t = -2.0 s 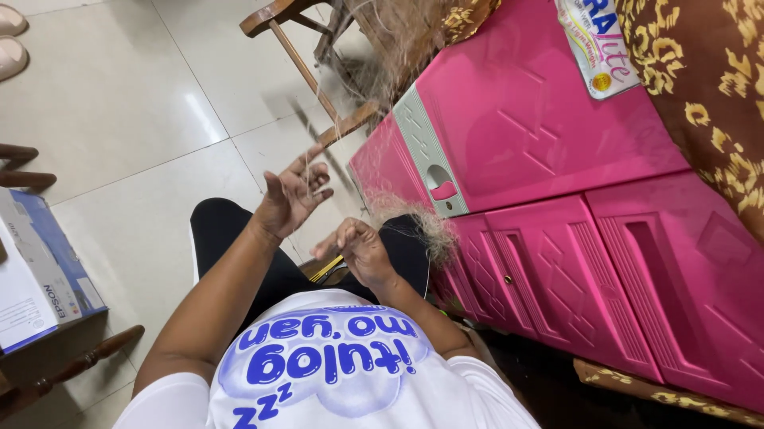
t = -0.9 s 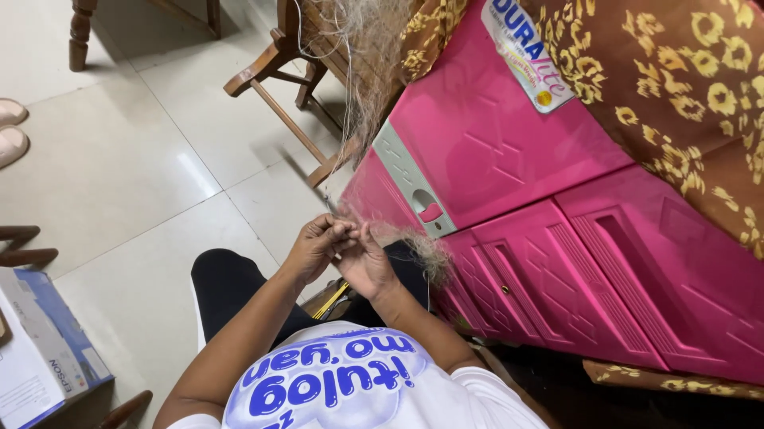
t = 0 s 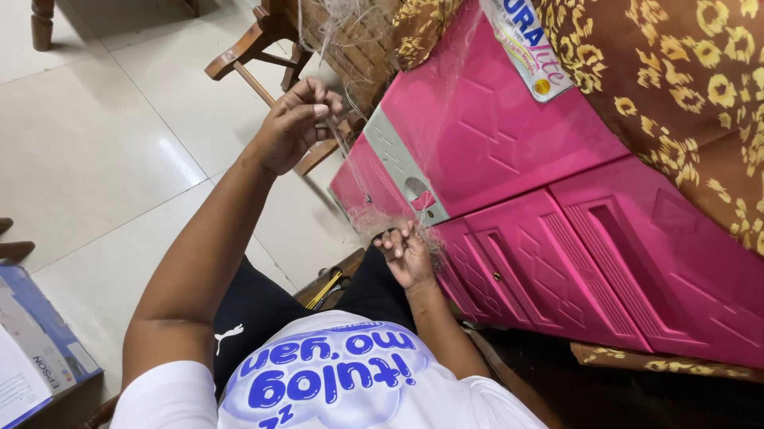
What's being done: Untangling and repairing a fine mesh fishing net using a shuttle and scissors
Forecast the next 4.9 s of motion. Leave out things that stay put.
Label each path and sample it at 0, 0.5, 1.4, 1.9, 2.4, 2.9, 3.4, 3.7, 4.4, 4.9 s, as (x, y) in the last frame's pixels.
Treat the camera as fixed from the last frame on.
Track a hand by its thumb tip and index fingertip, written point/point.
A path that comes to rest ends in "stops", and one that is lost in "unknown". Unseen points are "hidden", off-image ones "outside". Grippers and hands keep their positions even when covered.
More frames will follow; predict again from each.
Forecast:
fine mesh fishing net: (370, 179) (372, 154) (361, 179) (352, 187) (346, 196) (325, 195) (342, 197) (342, 191) stops
left hand: (326, 105)/(326, 106) (313, 46)/(314, 36) (155, 75)/(143, 70) (138, 142)/(145, 142) (144, 170)/(151, 167) (59, 179)/(32, 160) outside outside (67, 185)/(45, 178) (107, 193)/(87, 180)
right hand: (410, 222)/(404, 235) (421, 227)/(416, 240) (445, 208)/(450, 213) (444, 201)/(442, 206) (445, 200)/(440, 201) (408, 197)/(402, 200) (420, 192)/(422, 191) (420, 188)/(422, 192) (420, 187)/(417, 191) (422, 185)/(415, 187)

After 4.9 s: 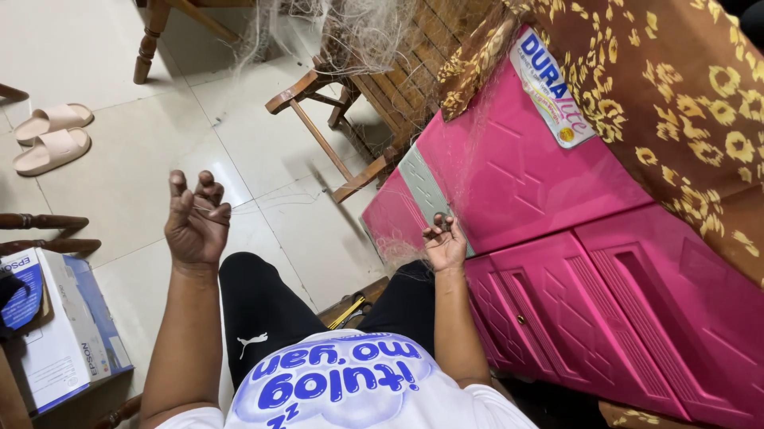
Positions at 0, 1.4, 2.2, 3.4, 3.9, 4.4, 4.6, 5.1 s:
fine mesh fishing net: (382, 209) (380, 205) (406, 209) (396, 201) (411, 181) (411, 208) (403, 206) (400, 210)
left hand: (189, 193)/(176, 180) (347, 226)/(339, 221) (324, 133)/(317, 137) (391, 231)/(382, 227) (348, 102)/(347, 100) (260, 144)/(269, 140) (241, 150)/(247, 144) (199, 151)/(213, 156)
right hand: (457, 216)/(450, 218) (395, 234)/(362, 217) (462, 238)/(450, 245) (409, 228)/(397, 224) (454, 246)/(454, 251) (491, 229)/(491, 230) (487, 227)/(488, 228) (487, 224)/(487, 222)

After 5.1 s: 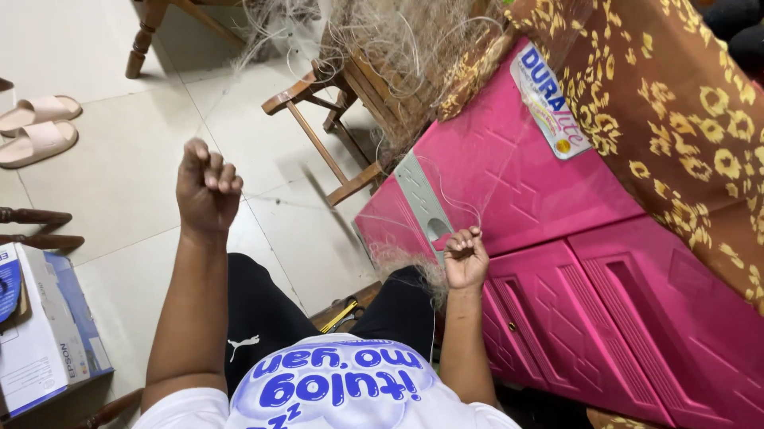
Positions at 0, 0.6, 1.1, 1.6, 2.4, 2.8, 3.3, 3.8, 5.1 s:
fine mesh fishing net: (394, 214) (377, 196) (387, 190) (408, 189) (389, 218) (385, 206) (396, 214) (392, 215) (379, 193)
left hand: (191, 148)/(206, 153) (306, 210)/(308, 217) (354, 199)/(361, 206) unknown
right hand: (479, 232)/(479, 230) (434, 218)/(410, 208) (393, 243)/(387, 245) (490, 279)/(489, 273) (434, 249)/(422, 254) (432, 211)/(418, 207) (391, 235)/(388, 231) (371, 233)/(369, 226) (434, 194)/(428, 192)

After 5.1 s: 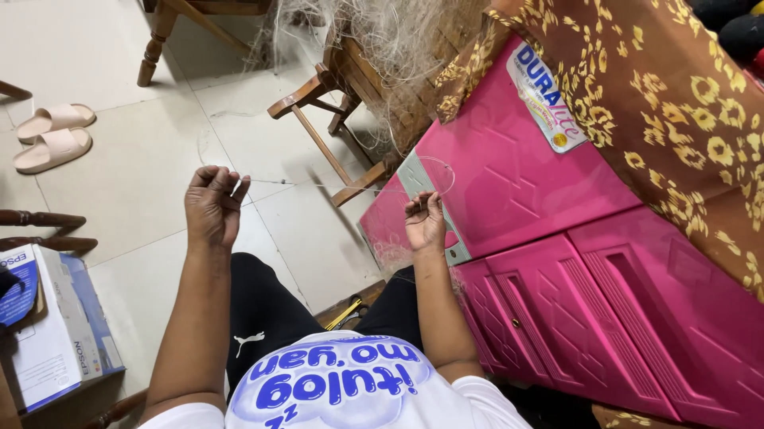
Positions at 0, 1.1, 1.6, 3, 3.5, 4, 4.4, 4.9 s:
fine mesh fishing net: (382, 191) (380, 183) (371, 184) (383, 202) (377, 213) (372, 212) (377, 215) (381, 210)
left hand: (222, 169)/(215, 169) (179, 151)/(197, 169) (133, 178)/(113, 159) (307, 203)/(311, 188) (356, 218)/(331, 210) (353, 214)/(331, 209) (351, 213)/(329, 209) (368, 213)/(359, 207)
right hand: (437, 192)/(431, 190) (443, 186)/(438, 182) (413, 193)/(409, 192) (385, 201)/(391, 200) (392, 203)/(395, 201) (367, 216)/(368, 210) (381, 203)/(384, 202) (382, 203)/(386, 200)

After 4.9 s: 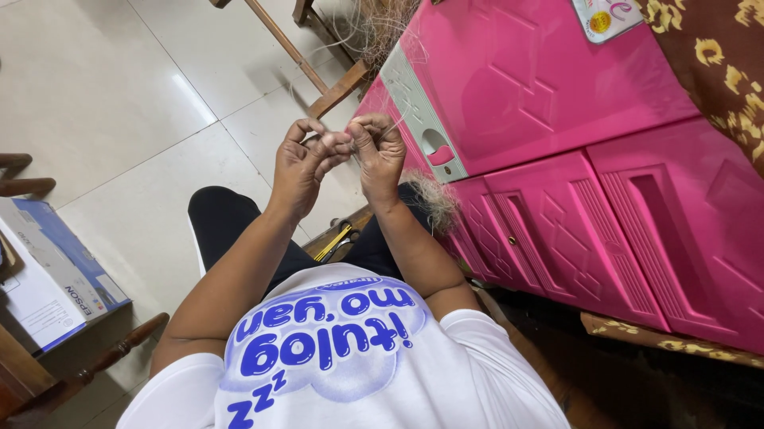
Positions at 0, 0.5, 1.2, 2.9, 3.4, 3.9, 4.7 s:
fine mesh fishing net: (352, 131) (352, 129) (344, 137) hidden hidden (378, 173) (257, 116)
left hand: (335, 137)/(324, 129) (348, 147)/(349, 136) (306, 136)/(310, 141) unknown
right hand: (352, 123)/(357, 118) (346, 128)/(351, 125) (357, 123)/(356, 118) (315, 224)/(318, 224) (331, 226)/(328, 223) (336, 223)/(326, 223) (346, 228)/(346, 221)

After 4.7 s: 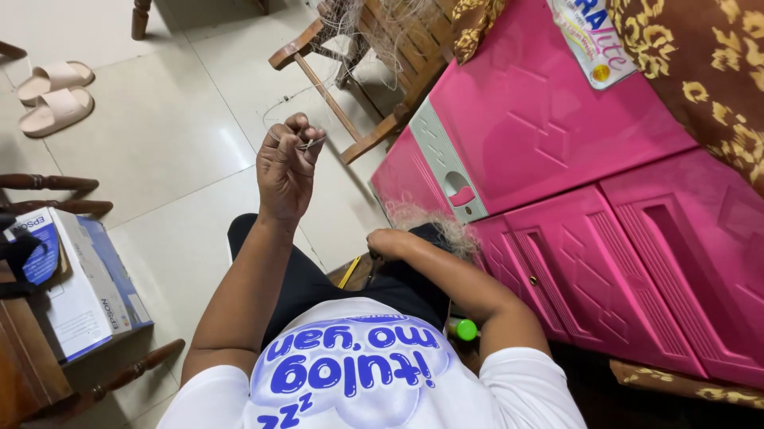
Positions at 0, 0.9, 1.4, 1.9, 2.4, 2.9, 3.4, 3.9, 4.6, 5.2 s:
fine mesh fishing net: (328, 137) (363, 139) (357, 151) (360, 154) (368, 161) (365, 169) (363, 170) (371, 174) (361, 171) (352, 178)
black-handled scissors: (372, 265) (400, 219) (421, 174) (420, 161) (418, 168) (420, 153) (421, 156) (420, 169) (412, 173) (402, 179)
left hand: (288, 135)/(293, 142) (313, 135)/(318, 146) (337, 149)/(338, 160) (340, 146)/(342, 156) (326, 135)/(334, 140) (337, 147)/(340, 157) (327, 153)/(332, 160) (365, 182)/(360, 168) (351, 178)/(345, 154) (335, 170)/(334, 166)
right hand: (377, 262)/(377, 255) (390, 251)/(386, 243) (375, 169)/(381, 161) (373, 153)/(384, 150) (374, 156)/(391, 154) (379, 155)/(390, 151) (381, 156)/(388, 153) (382, 162)/(392, 158) (374, 165)/(388, 164) (362, 176)/(376, 173)

